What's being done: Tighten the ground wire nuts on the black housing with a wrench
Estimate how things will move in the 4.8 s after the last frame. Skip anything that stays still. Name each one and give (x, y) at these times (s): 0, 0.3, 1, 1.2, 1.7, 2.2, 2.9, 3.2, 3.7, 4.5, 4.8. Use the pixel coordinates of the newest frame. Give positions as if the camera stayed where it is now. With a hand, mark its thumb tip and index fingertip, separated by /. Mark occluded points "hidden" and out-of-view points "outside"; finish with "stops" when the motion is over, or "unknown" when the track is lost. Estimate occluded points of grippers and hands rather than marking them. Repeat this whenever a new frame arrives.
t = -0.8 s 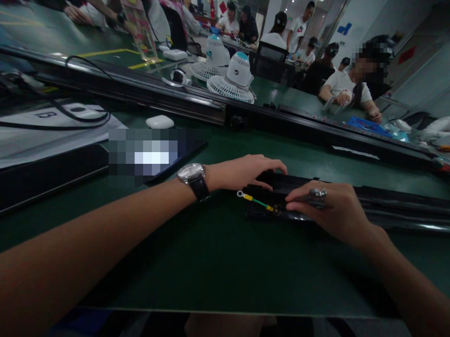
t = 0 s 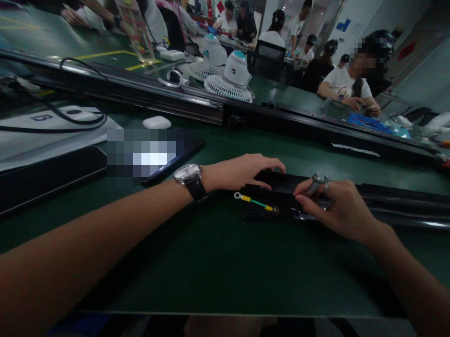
small silver wrench: (309, 192) (311, 196) (307, 199) (308, 197) (302, 203) (315, 197) (299, 196) stops
left hand: (271, 190)/(284, 176) (271, 190)/(285, 176) (270, 189)/(285, 176) (270, 189)/(286, 176) (271, 190)/(286, 177) (272, 190)/(285, 177) (265, 189)/(279, 175) (264, 190)/(277, 176) (260, 193)/(273, 177) (261, 197)/(271, 184) (259, 196)/(271, 181)
right hand: (300, 199)/(297, 199) (301, 201)/(296, 200) (291, 208)/(291, 204) (288, 208)/(292, 203) (287, 210)/(287, 206) (302, 200)/(300, 203) (288, 207)/(289, 205) (285, 200)/(283, 200) (282, 195)/(278, 197) stops

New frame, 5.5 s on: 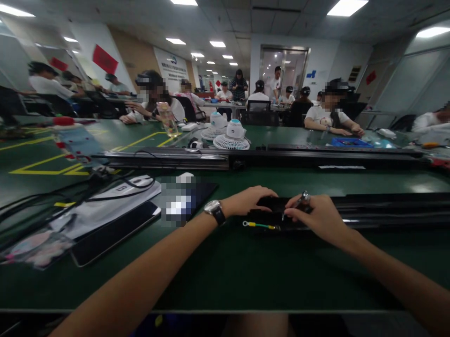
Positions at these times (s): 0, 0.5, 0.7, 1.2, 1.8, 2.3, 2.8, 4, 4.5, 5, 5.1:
small silver wrench: (296, 205) (292, 211) (291, 211) (295, 208) (294, 213) (294, 210) (293, 213) (291, 213) (295, 209) (291, 214) (290, 214)
right hand: (286, 208)/(286, 209) (284, 218)/(283, 218) (285, 217)/(282, 218) (286, 215)/(284, 215) (289, 216)/(283, 217) (286, 215)/(286, 216) (286, 219)/(285, 220) (286, 219)/(284, 220) (289, 214)/(287, 214) (286, 219)/(285, 220) (289, 218)/(286, 218)

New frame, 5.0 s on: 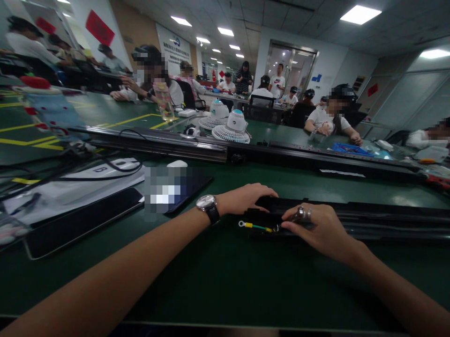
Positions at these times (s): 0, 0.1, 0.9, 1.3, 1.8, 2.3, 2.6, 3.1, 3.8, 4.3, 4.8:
left hand: (270, 213)/(279, 201) (269, 213)/(279, 201) (271, 213)/(278, 201) (271, 214)/(280, 202) (268, 213)/(272, 212) stops

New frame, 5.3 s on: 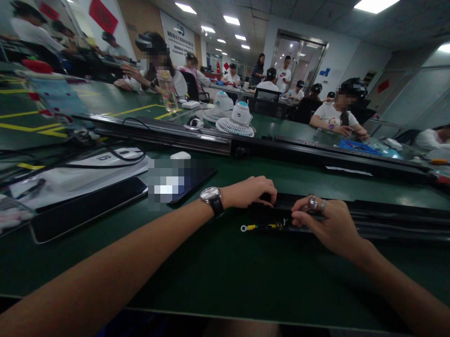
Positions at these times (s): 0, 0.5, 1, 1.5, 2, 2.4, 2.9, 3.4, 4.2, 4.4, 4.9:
right hand: (293, 213)/(293, 215) (298, 221)/(294, 221) (292, 214)/(294, 215) (300, 217)/(296, 218) (291, 215)/(294, 216) (296, 223)/(293, 224) (292, 214)/(294, 216) (297, 223)/(294, 224) (291, 218)/(291, 218) (297, 222)/(296, 222) (292, 214)/(294, 215)

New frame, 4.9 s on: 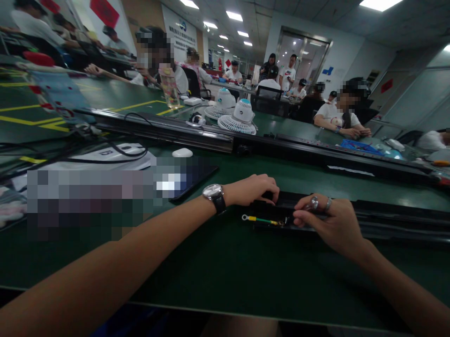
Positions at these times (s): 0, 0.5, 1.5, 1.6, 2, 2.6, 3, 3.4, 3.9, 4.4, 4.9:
right hand: (294, 212)/(296, 213) (305, 212)/(304, 214) (308, 210)/(306, 211) (305, 211)/(304, 211) (299, 211)/(300, 210) (303, 220)/(301, 217) (300, 214)/(300, 214) (305, 224)/(300, 226) (301, 210)/(301, 210) (307, 221)/(303, 221) (299, 211)/(302, 212)

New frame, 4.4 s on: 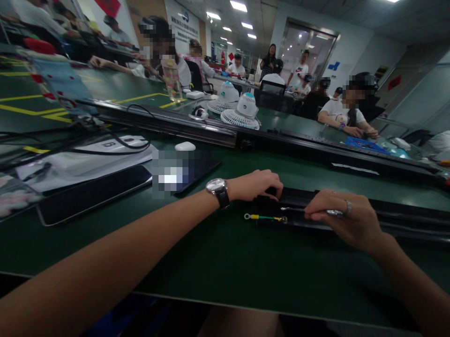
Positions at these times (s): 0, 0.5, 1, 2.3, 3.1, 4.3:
small silver wrench: (311, 211) (310, 206) (304, 208) (301, 208) (308, 207) (309, 205)
right hand: (310, 217)/(306, 217) (303, 207)/(306, 208) (297, 211)/(301, 210) (298, 209)/(299, 209) (302, 208)/(303, 206) (305, 205)/(306, 206)

